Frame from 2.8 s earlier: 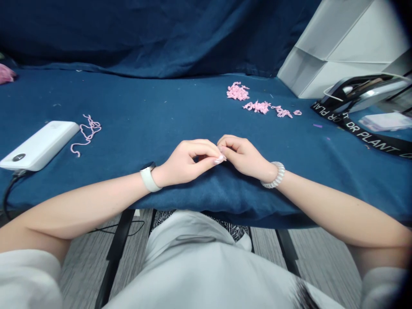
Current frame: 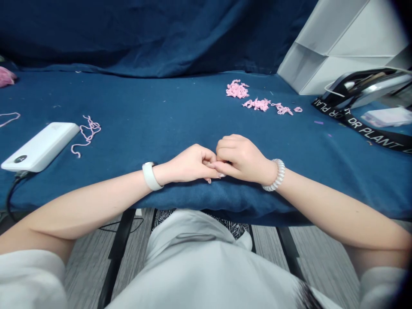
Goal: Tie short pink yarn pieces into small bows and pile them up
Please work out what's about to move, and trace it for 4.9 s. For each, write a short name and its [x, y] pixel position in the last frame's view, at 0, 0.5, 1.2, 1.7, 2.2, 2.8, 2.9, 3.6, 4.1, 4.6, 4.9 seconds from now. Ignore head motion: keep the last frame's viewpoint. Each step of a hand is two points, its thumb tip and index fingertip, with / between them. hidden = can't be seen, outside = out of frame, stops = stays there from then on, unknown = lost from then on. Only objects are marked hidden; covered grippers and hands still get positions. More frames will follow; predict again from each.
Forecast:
short pink yarn piece: hidden [217, 159] [210, 146] [219, 156] [219, 157] [217, 151] [216, 151] [212, 151] [214, 154] [215, 161] [214, 166]
left hand: [224, 177]/[216, 175] [222, 155]/[214, 155] [214, 141]/[210, 141] [221, 156]/[215, 155] [221, 156]/[212, 156] [220, 150]/[208, 151] [218, 150]/[208, 151] [218, 146]/[205, 149] [217, 153]/[208, 154] [219, 161]/[210, 160] [220, 159]/[211, 160]
right hand: [210, 164]/[224, 166] [222, 143]/[228, 155] [214, 158]/[210, 157] [218, 147]/[219, 152] [217, 147]/[222, 154] [218, 147]/[222, 154] [219, 148]/[222, 155] [222, 155]/[221, 157] [218, 157]/[215, 157] [219, 162]/[215, 163] [220, 169]/[219, 168]

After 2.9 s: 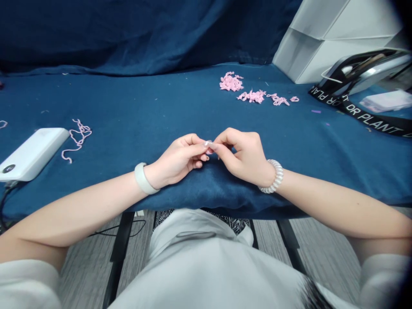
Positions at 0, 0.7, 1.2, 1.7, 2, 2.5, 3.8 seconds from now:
short pink yarn piece: [210, 149] [206, 148] [208, 152] [209, 158] [209, 163] [209, 176] [208, 148]
left hand: [212, 147]/[202, 149] [211, 143]/[198, 147] [211, 150]/[202, 152] [214, 158]/[205, 158] [214, 157]/[206, 157] [206, 140]/[206, 152] [212, 154]/[209, 149]
right hand: [213, 145]/[216, 152] [215, 152]/[215, 154] [212, 155]/[209, 154] [213, 159]/[210, 160] [215, 166]/[215, 166] [212, 176]/[214, 180] [210, 150]/[215, 156]

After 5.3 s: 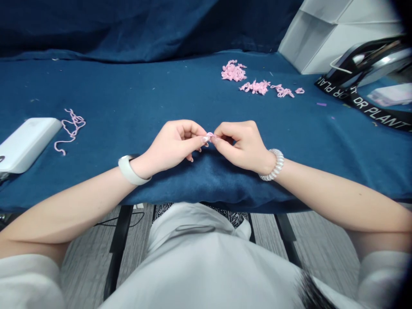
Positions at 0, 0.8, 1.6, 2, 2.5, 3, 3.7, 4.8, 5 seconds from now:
short pink yarn piece: [210, 137] [209, 137] [212, 138] [211, 135] [208, 134] [212, 135] [212, 133] [205, 130] [204, 129]
left hand: [213, 141]/[207, 143] [198, 137]/[202, 136] [203, 140]/[207, 141] [204, 139]/[206, 142] [200, 139]/[199, 143] [205, 139]/[209, 139] [203, 138]/[208, 138] [197, 132]/[199, 134] [195, 130]/[198, 132]
right hand: [214, 139]/[220, 147] [209, 138]/[212, 142] [211, 141]/[212, 141] [210, 139]/[212, 140] [212, 139]/[213, 141] [211, 140]/[213, 141] [211, 136]/[215, 139] [211, 134]/[210, 141] [211, 134]/[211, 140]

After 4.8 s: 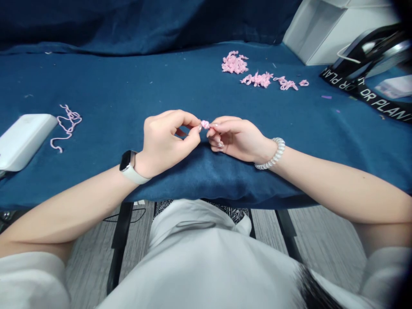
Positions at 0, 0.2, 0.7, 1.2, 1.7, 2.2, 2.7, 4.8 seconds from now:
short pink yarn piece: [205, 124] [205, 124] [212, 129] [208, 128] [207, 123] [207, 122] [205, 120] hidden
left hand: [197, 126]/[199, 129] [195, 125]/[198, 127] [206, 133]/[207, 133] [202, 129]/[204, 130] [202, 124]/[201, 127] [199, 124]/[199, 127] [197, 121]/[198, 121] [206, 131]/[208, 125]
right hand: [212, 129]/[211, 136] [212, 128]/[212, 135] [200, 136]/[206, 136] [207, 128]/[213, 141] [209, 122]/[213, 136] [213, 111]/[213, 132] [209, 117]/[214, 132] [246, 55]/[245, 48]

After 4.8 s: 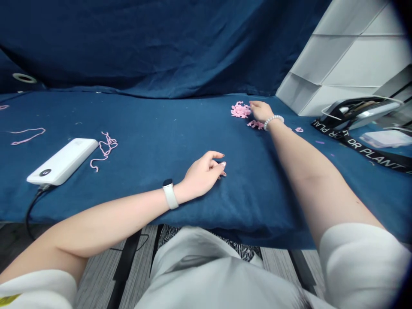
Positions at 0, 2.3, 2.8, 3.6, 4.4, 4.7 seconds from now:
short pink yarn piece: [37, 132] hidden [245, 170] [217, 128] [192, 164] [205, 161]
right hand: [250, 105]/[249, 101] [250, 126]/[252, 116] [225, 155]/[215, 142] [239, 142]/[241, 148] [254, 133]/[266, 141] [233, 147]/[232, 145]

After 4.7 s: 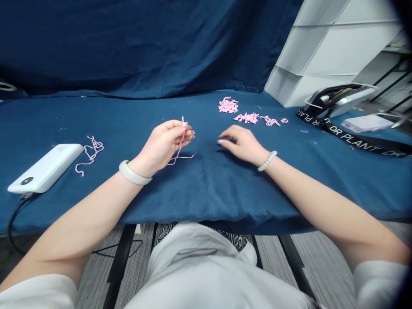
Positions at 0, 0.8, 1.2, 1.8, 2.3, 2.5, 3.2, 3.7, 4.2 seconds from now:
short pink yarn piece: [176, 155] [183, 160] [200, 152] [206, 152] [209, 157] [207, 154] [207, 143] [211, 140] [214, 135]
left hand: [190, 127]/[187, 130] [193, 130]/[192, 133] [203, 142]/[201, 146] [183, 124]/[184, 131] [203, 152]/[198, 159] [202, 159]/[197, 165] [195, 151]/[189, 155] [196, 150]/[191, 153] [193, 146]/[187, 150]
right hand: [219, 142]/[219, 140] [207, 147]/[207, 152] [211, 147]/[212, 150] [228, 128]/[234, 130] [217, 148]/[221, 152] [217, 151]/[216, 154] [224, 138]/[221, 140] [224, 134]/[238, 136] [234, 127]/[244, 131]

